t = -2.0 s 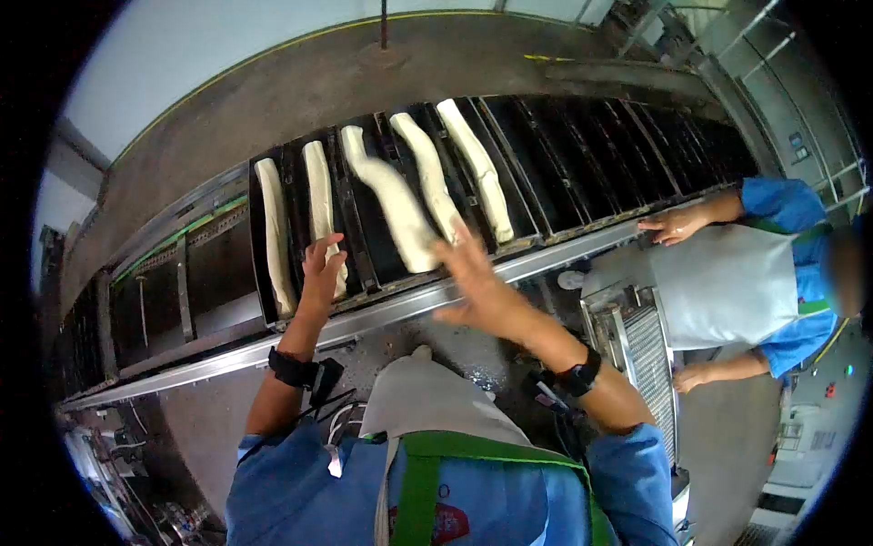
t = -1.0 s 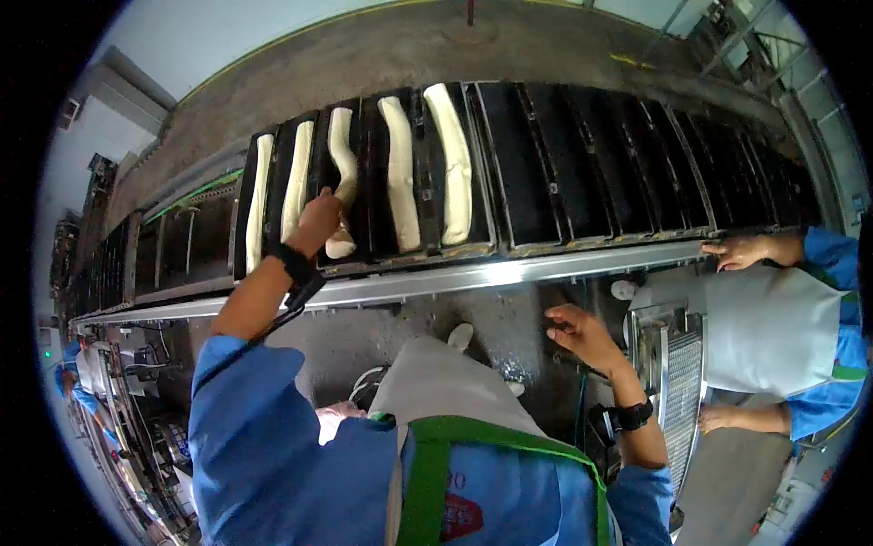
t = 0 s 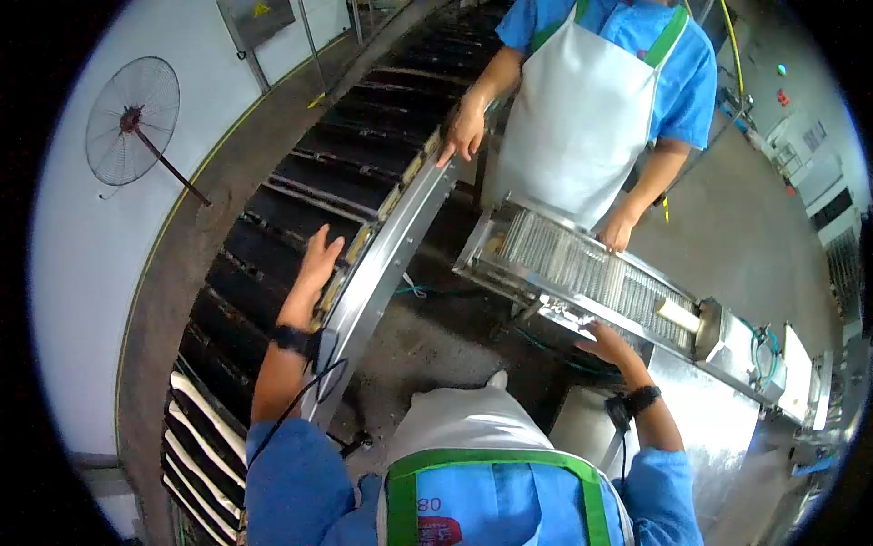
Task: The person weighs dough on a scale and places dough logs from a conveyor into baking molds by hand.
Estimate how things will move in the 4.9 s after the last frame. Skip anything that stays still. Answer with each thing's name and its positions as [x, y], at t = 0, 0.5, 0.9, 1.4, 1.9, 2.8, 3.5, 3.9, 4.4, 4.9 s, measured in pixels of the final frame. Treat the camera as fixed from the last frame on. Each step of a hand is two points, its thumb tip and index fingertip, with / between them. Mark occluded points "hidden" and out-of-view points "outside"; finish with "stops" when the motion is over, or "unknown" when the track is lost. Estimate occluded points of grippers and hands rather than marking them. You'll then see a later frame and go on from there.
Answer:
dough log: [678, 315] [668, 302] [656, 292] [467, 140] [331, 191] [334, 188] [303, 211] stops
dough log: hidden hidden hidden hidden hidden hidden hidden hidden [700, 327] [643, 305]
black five-slot baking mold: [352, 157] [373, 150] [339, 182] [311, 199] [301, 185] [317, 193] [353, 194] [342, 199] [333, 204] [304, 220]
left hand: [336, 239]/[323, 227] [337, 219]/[331, 227] [317, 264]/[296, 263] [302, 275]/[288, 285] [300, 275]/[296, 280] [313, 282]/[318, 274] [314, 284]/[299, 266] [301, 286]/[290, 268] [290, 294]/[282, 275] [278, 298]/[283, 297]
right hand: [578, 345]/[579, 329] [677, 328]/[683, 308] [682, 312]/[686, 299] [486, 137]/[488, 130] [355, 198]/[358, 189] [386, 214]/[381, 204] [639, 330]/[647, 319] [665, 343]/[674, 337] [683, 349]/[695, 338] [686, 309]/[691, 292]

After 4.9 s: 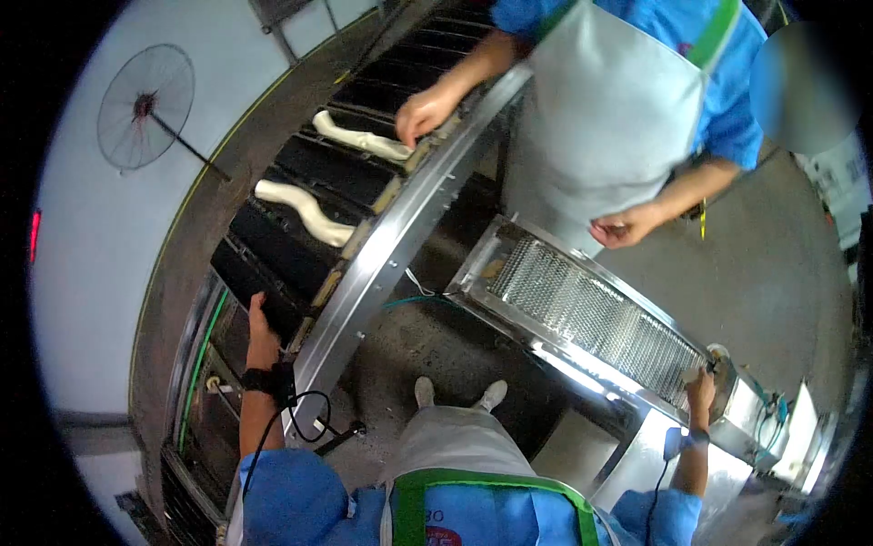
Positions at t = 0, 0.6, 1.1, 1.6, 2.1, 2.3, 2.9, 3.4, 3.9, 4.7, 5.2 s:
dough log: [654, 376] [361, 245] [239, 308] stops
black five-slot baking mold: [308, 214] [288, 225] [268, 226] [292, 211] [297, 211] [302, 211] [295, 211] [262, 238] [251, 269] [223, 318] [228, 303]
left hand: [269, 291]/[276, 290] [239, 311]/[251, 307] [218, 312]/[243, 304] [239, 302]/[260, 294] [251, 299]/[264, 301] [252, 296]/[265, 301] [241, 295]/[251, 292] [245, 315]/[247, 312] [243, 351]/[239, 348] [243, 368]/[234, 362] [229, 362]/[224, 356]
right hand: [693, 377]/[701, 360] [541, 280]/[589, 182] [279, 324]/[268, 319] [319, 310]/[311, 296] [614, 385]/[618, 376] [640, 409]/[644, 403] [663, 408]/[667, 405] [676, 393]/[686, 388] [673, 384]/[687, 373] [688, 351]/[689, 350] [719, 342]/[726, 325]

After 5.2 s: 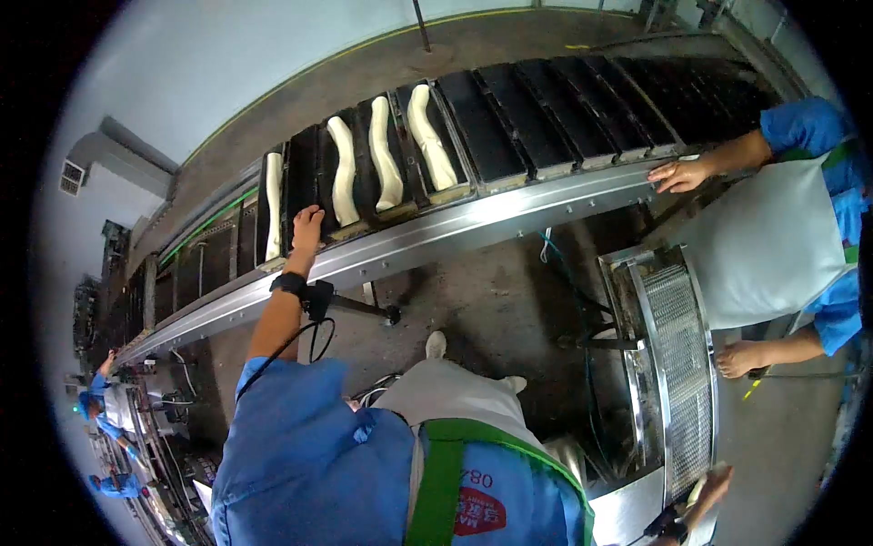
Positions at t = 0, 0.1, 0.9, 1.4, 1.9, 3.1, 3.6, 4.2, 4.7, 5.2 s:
dough log: [697, 491] [707, 492] [259, 209] [286, 200] [295, 191] hidden hidden hidden hidden hidden
dough log: hidden hidden hidden hidden hidden [784, 407] [779, 383] [810, 207] [682, 147] [682, 147]
black five-slot baking mold: [355, 167] [352, 172] [315, 194] [339, 192] [339, 192] [339, 192] [339, 192] [339, 192] [339, 192] hidden
black five-slot baking mold: hidden hidden hidden hidden hidden [733, 136] [733, 136] [733, 136] [727, 143] [728, 154]
left hand: [323, 216]/[320, 208] [321, 214]/[317, 207] [245, 265]/[249, 256] [289, 246]/[289, 233] [299, 258]/[296, 251] [729, 181]/[722, 169] [725, 154]/[712, 145] [722, 155]/[711, 150] [714, 156]/[700, 153] [705, 163]/[692, 164]
right hand: [715, 478]/[729, 468] [730, 486]/[747, 474] [320, 258]/[287, 238] [464, 244]/[445, 227] [571, 241]/[555, 225] [776, 392]/[783, 383] [775, 368]/[779, 362] [839, 228]/[839, 227] [731, 173]/[730, 165] [752, 229]/[751, 225]

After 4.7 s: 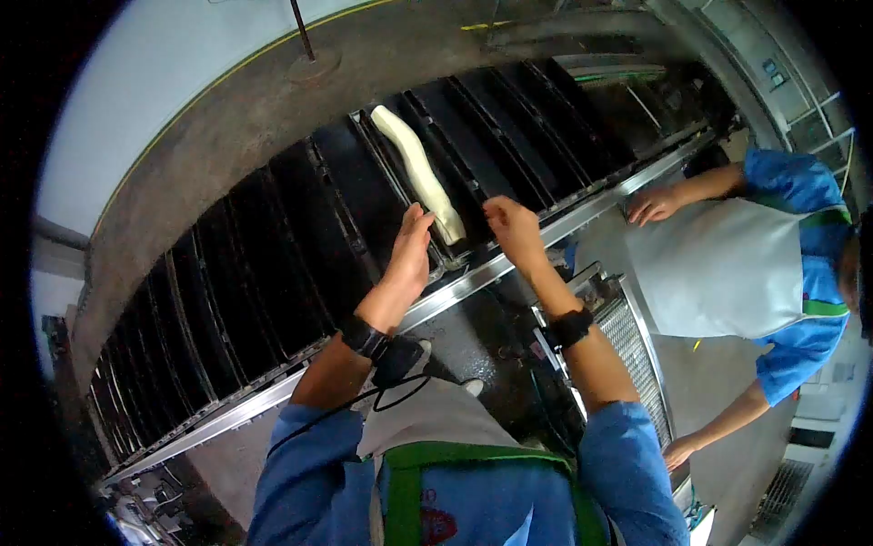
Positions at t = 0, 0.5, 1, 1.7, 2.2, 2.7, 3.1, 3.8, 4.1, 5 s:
dough log: hidden hidden hidden hidden [664, 478] [679, 474] [694, 470] [451, 198] stops
black five-slot baking mold: [498, 147] [520, 160] [527, 171] [506, 143] [490, 145] [522, 175] [511, 175] [509, 153] [546, 149] [539, 126]
left hand: [429, 216]/[419, 206] [432, 220]/[424, 218] [422, 243]/[403, 234] [402, 190]/[383, 198] [390, 191]/[378, 195] [421, 208]/[396, 203] [434, 215]/[408, 205] [434, 218]/[405, 205] [441, 206]/[423, 196] [411, 123]/[402, 123]
right hand: [490, 221]/[486, 206] [563, 294]/[561, 286] [623, 453]/[624, 449] [636, 478]/[634, 481] [645, 484]/[655, 480] [652, 471]/[664, 460] [707, 474]/[723, 462] [543, 223]/[553, 191] [608, 303]/[610, 288] [467, 248]/[462, 240]

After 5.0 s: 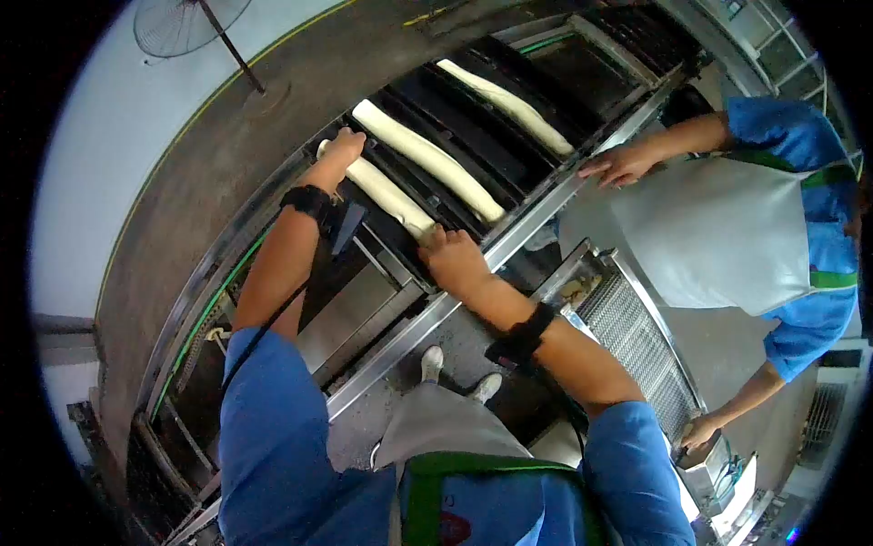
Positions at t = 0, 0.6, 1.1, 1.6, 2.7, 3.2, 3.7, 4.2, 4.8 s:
dough log: [382, 191] [378, 235] [357, 255] [352, 244] stops
dough log: hidden hidden hidden hidden hidden [756, 438] [499, 160] [450, 166] [301, 261]
black five-slot baking mold: [464, 136] [464, 136] [464, 136] [481, 212] [476, 170] [465, 189] [458, 194] [310, 256] [310, 256]
left hand: [360, 138]/[354, 137] [355, 146]/[338, 144] [334, 200]/[321, 191] [341, 274]/[354, 266] [378, 259]/[368, 251] [377, 284]/[352, 271] [386, 287]/[360, 269] [540, 217]/[531, 199] [641, 187]/[633, 162]
right hand: [434, 260]/[429, 251] [426, 308]/[421, 293] [436, 330]/[423, 320] [583, 350]/[579, 335] [697, 425]/[706, 413] [785, 426]/[803, 408] [589, 248]/[593, 206] [649, 281]/[646, 265] [702, 369]/[704, 358]

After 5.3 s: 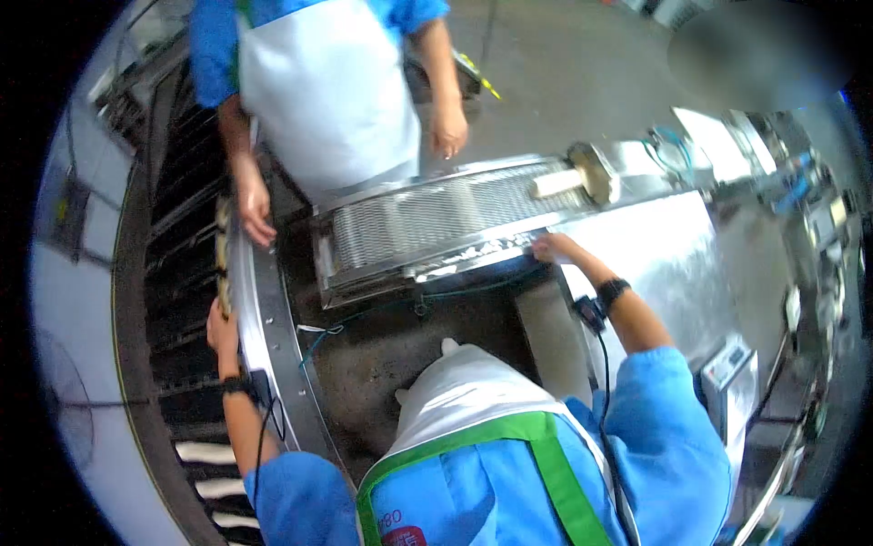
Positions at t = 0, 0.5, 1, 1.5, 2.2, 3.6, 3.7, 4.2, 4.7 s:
dough log: [559, 183] [542, 181] [494, 151] [209, 162] [205, 249] [224, 239] [228, 228] [211, 229] [215, 224]
left hand: [232, 312]/[218, 297] [238, 360]/[221, 346] [233, 380]/[234, 380] [204, 320]/[204, 316] [229, 244]/[229, 239] [242, 239]/[231, 252] [241, 230]/[234, 244] [222, 231]/[215, 244] [224, 228]/[217, 244]
right hand: [535, 255]/[535, 247] [518, 192]/[509, 177] [479, 149]/[473, 132] [223, 113]/[226, 110] [355, 158]/[352, 158] [463, 152]/[465, 153] [480, 155]/[483, 156] [511, 163]/[516, 155] [539, 143]/[537, 127]

